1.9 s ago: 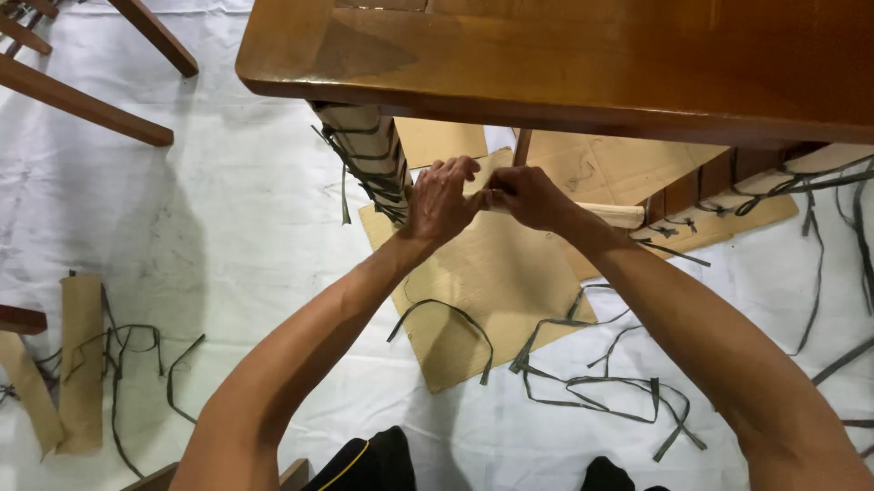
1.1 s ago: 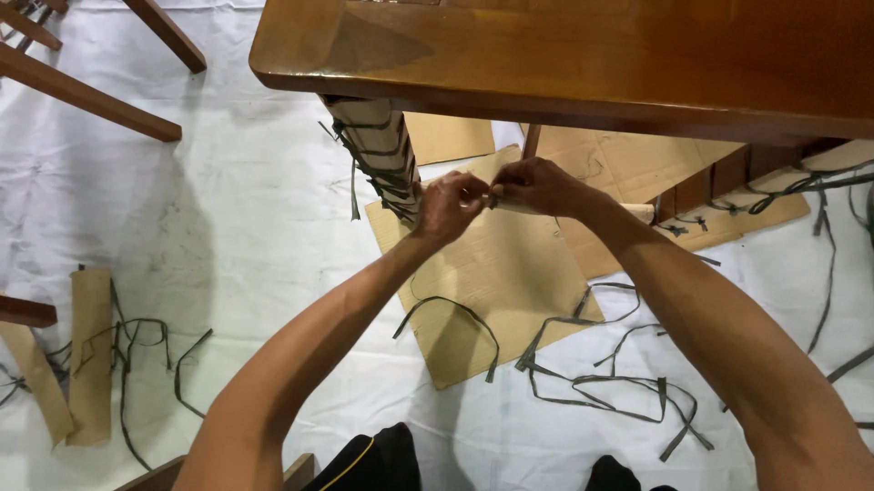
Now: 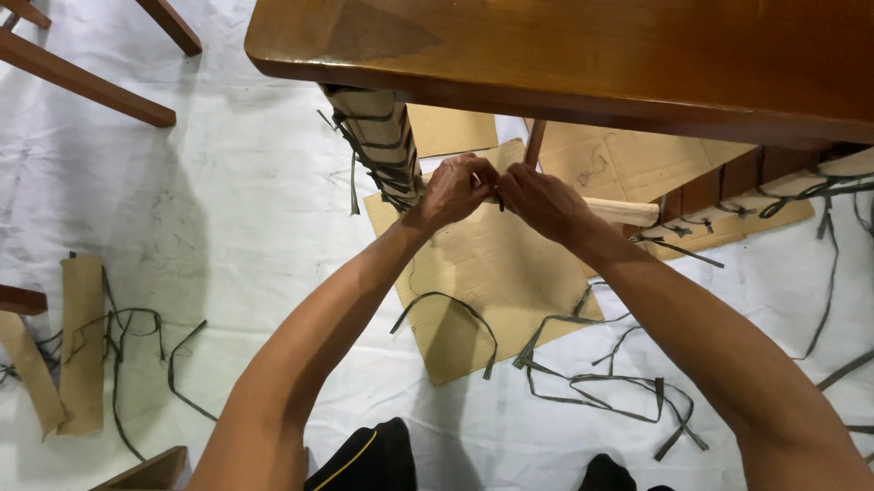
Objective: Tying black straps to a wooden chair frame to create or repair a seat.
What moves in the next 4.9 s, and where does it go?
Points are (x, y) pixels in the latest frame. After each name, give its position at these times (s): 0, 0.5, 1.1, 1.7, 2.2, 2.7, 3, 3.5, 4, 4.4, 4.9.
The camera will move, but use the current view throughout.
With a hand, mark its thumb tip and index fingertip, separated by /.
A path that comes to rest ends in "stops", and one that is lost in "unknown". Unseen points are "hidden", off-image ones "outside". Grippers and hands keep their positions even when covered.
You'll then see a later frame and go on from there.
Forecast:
black strap: (455, 299) (455, 299) (455, 299) (455, 299) (484, 287) (507, 231) (518, 114) (476, 170) (471, 183) (470, 182) (482, 188)
left hand: (490, 189)/(494, 186) (494, 190)/(496, 187) (495, 189)/(486, 180) (457, 259)/(453, 250) (436, 290)/(444, 275) (474, 246)/(479, 234) (461, 234)/(464, 211) (484, 222)/(492, 213) (468, 212)/(460, 200) (474, 209)/(483, 213) (468, 212)/(469, 220)
right hand: (510, 198)/(514, 189) (508, 192)/(516, 189) (514, 194)/(522, 197) (559, 241)/(565, 229) (549, 278)/(544, 262) (525, 227)/(522, 239) (557, 116)/(560, 127) (484, 170)/(484, 171) (494, 144)/(490, 147) (493, 125)/(481, 126) (495, 222)/(489, 224)

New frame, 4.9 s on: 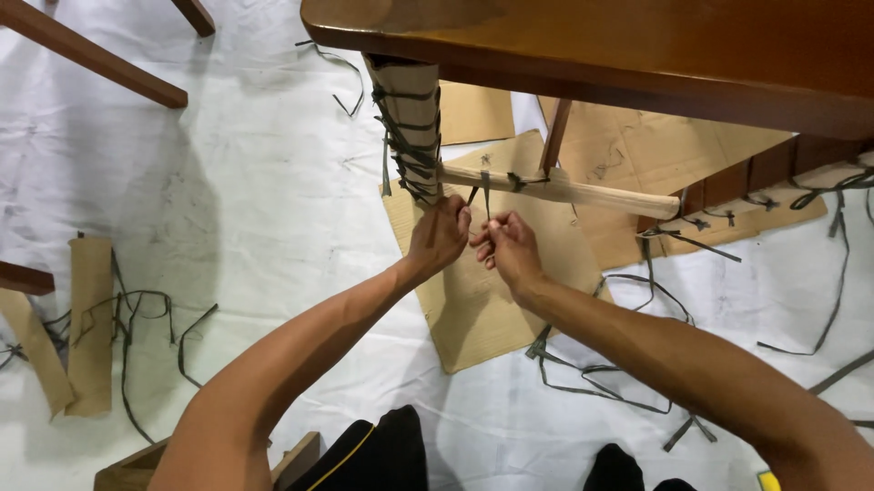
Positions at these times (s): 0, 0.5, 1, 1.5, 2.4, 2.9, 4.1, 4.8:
black strap: (485, 184) (486, 180) (487, 174) (488, 169) (486, 181) (480, 183) (471, 174) (486, 138)
left hand: (468, 209)/(469, 218) (501, 166)/(492, 167) (503, 169)/(496, 176) (494, 174)/(485, 180) (476, 233)/(471, 238) (477, 224)/(475, 226) (486, 211)/(475, 196) (491, 145)/(488, 148)
right hand: (496, 220)/(490, 222) (483, 215)/(476, 220) (500, 179)/(492, 177) (507, 212)/(502, 211) (499, 153)/(503, 151) (518, 146)/(521, 145) (504, 151)/(508, 150) (494, 166)/(492, 158)

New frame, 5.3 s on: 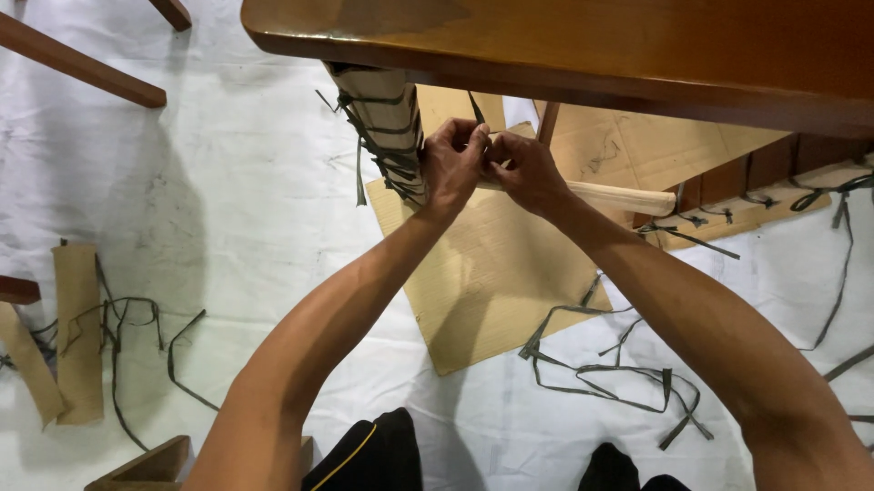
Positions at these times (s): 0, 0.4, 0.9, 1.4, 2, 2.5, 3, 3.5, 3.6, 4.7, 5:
black strap: (483, 136) (478, 164) (478, 178) (472, 179) (474, 181) (482, 186) (488, 193) (485, 186) (479, 182) (480, 169) (478, 179)
left hand: (481, 126)/(480, 129) (472, 160)/(469, 157) (471, 198)/(456, 158) (479, 191)/(461, 172) (469, 207)/(479, 212) (472, 225)/(475, 238) (482, 236)/(491, 241) (486, 206)/(472, 210) (481, 195)/(470, 203) (479, 189)/(478, 181) (475, 175)/(472, 183)
right hand: (480, 167)/(484, 164) (477, 161)/(478, 153) (475, 169)/(472, 171) (474, 166)/(467, 172) (474, 158)/(479, 168) (493, 166)/(498, 171) (506, 160)/(507, 165) (481, 161)/(492, 169) (479, 166)/(488, 174) (483, 183)/(490, 186) (493, 173)/(493, 173)

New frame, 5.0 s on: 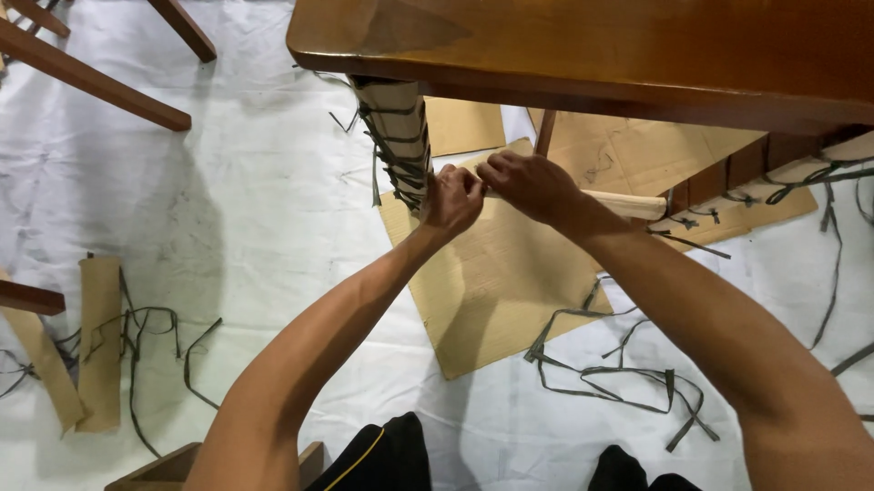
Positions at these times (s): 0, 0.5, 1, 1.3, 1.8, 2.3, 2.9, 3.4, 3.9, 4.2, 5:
left hand: (481, 183)/(477, 190) (479, 176)/(477, 182) (478, 190)/(481, 188) (467, 191)/(471, 197) (472, 191)/(474, 197) (474, 194)/(477, 199) (484, 160)/(481, 163) (482, 171)/(477, 172) (476, 185)/(480, 172) (487, 179)/(486, 176) (479, 173)/(487, 167)
right hand: (497, 180)/(498, 180) (501, 180)/(505, 179) (499, 156)/(504, 160) (490, 152)/(497, 157) (494, 165)/(508, 167) (493, 171)/(494, 171) (490, 176)/(485, 178) (487, 167)/(484, 174) (492, 166)/(490, 172) (490, 176)/(491, 173) (491, 177)/(495, 167)

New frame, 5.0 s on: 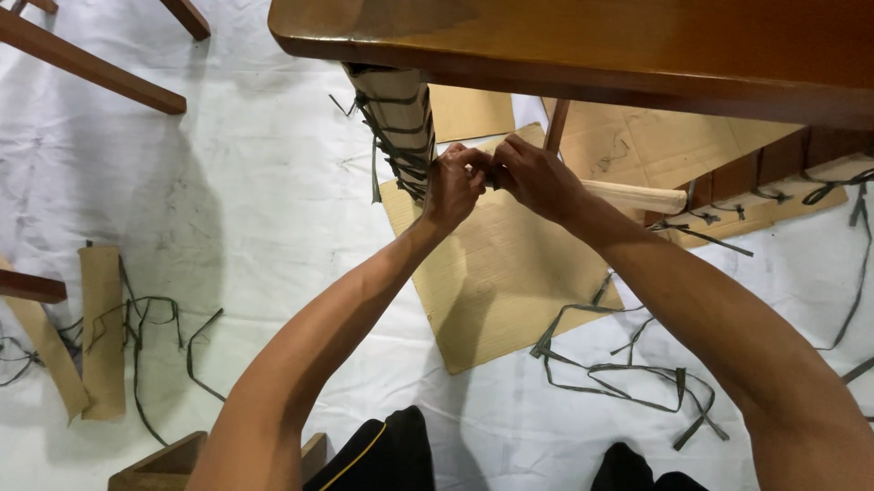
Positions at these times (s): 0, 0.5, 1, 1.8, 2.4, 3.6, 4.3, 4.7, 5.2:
black strap: (609, 274) (609, 274) (609, 274) (609, 274) (609, 274) (643, 293) (624, 283) (607, 275) (548, 246)
left hand: (482, 171)/(491, 165) (488, 171)/(482, 170) (487, 183)/(479, 172) (496, 166)/(498, 164) (489, 168)/(490, 169) (451, 284)/(455, 276) (487, 277)/(491, 260) (551, 265)/(546, 265) (490, 209)/(493, 220)
right hand: (495, 176)/(499, 166) (501, 170)/(503, 170) (501, 161)/(507, 163) (509, 157)/(508, 157) (505, 151)/(506, 150) (592, 314)/(590, 306) (574, 254)/(576, 254) (558, 216)/(560, 218) (550, 224)/(540, 234)

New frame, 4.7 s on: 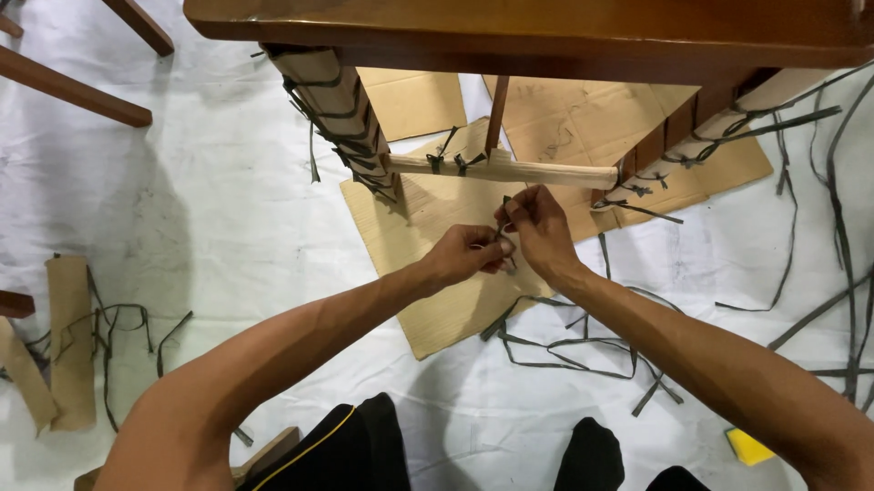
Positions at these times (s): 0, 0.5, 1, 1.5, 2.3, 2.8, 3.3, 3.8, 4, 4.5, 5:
black strap: (503, 225) (467, 206) (448, 119) (419, 142) (426, 166) (423, 185) (432, 179) (448, 200) (455, 189) (474, 165) (442, 149)
left hand: (507, 249)/(505, 250) (452, 200)/(457, 212) (434, 231)/(430, 200) (454, 227)/(451, 196) (455, 206)/(455, 197) (426, 193)/(421, 189) (432, 200)/(435, 208) (451, 170)/(444, 165) (470, 163)/(463, 172) (471, 154)/(463, 171) (457, 159)/(453, 163)
right hand: (510, 201)/(513, 204) (506, 211)/(499, 222) (485, 144)/(490, 135) (446, 166)/(449, 171) (443, 165)/(443, 174) (442, 150)/(451, 153) (444, 197)/(444, 205) (444, 210)/(444, 221) (446, 211)/(446, 223) (444, 225)/(448, 234) (464, 239)/(467, 233)

